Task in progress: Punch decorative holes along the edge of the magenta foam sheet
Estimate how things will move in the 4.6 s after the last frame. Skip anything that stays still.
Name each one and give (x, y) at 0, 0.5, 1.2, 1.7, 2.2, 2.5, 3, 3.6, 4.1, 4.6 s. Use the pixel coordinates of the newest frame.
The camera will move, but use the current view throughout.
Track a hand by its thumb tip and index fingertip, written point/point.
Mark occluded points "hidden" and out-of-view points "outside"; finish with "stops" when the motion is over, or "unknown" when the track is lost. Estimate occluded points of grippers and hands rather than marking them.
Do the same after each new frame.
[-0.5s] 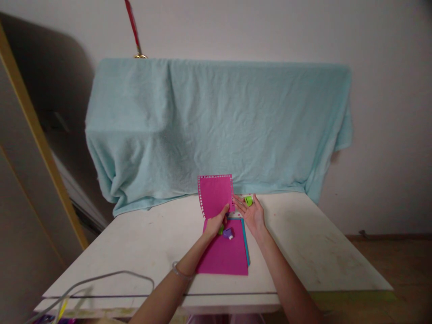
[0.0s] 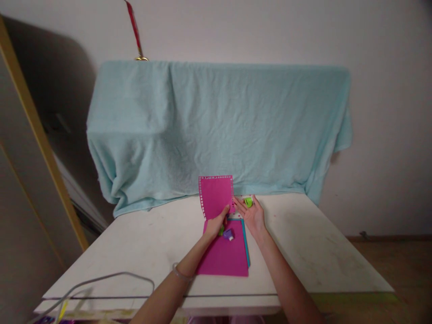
magenta foam sheet with punched edges: (217, 195) (215, 195) (204, 194) (202, 194) (199, 195) (195, 197) (200, 197) (201, 196) (201, 196) (190, 197)
lime green craft punch: (248, 202) (249, 202) (242, 207) (240, 209) (240, 210) (239, 212) stops
left hand: (227, 208)/(226, 225) (226, 205)/(225, 223) (218, 201)/(221, 217) (216, 202)/(220, 216) (214, 202)/(218, 215) (212, 201)/(216, 215) (215, 201)/(218, 216) (216, 202)/(219, 216) (217, 202)/(219, 217) (209, 199)/(212, 210)
right hand: (251, 197)/(247, 200) (254, 194)/(246, 201) (236, 207)/(242, 204) (235, 209)/(239, 206) (235, 209)/(237, 208) (236, 209)/(236, 209) (235, 209)/(235, 209) (236, 210)/(234, 208) (236, 212)/(234, 208) (236, 207)/(236, 205)

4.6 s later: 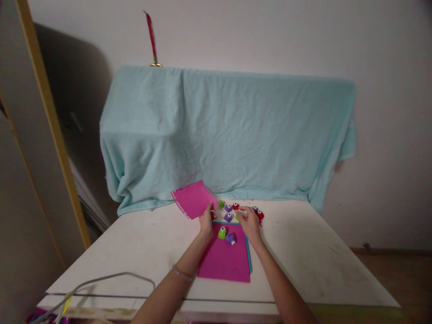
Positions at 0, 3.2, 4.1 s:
magenta foam sheet with punched edges: (194, 199) (220, 196) (220, 194)
purple craft punch: (229, 217) (240, 207) (239, 208)
left hand: (212, 202)/(214, 213) (231, 219)/(229, 212) (231, 209)/(232, 217)

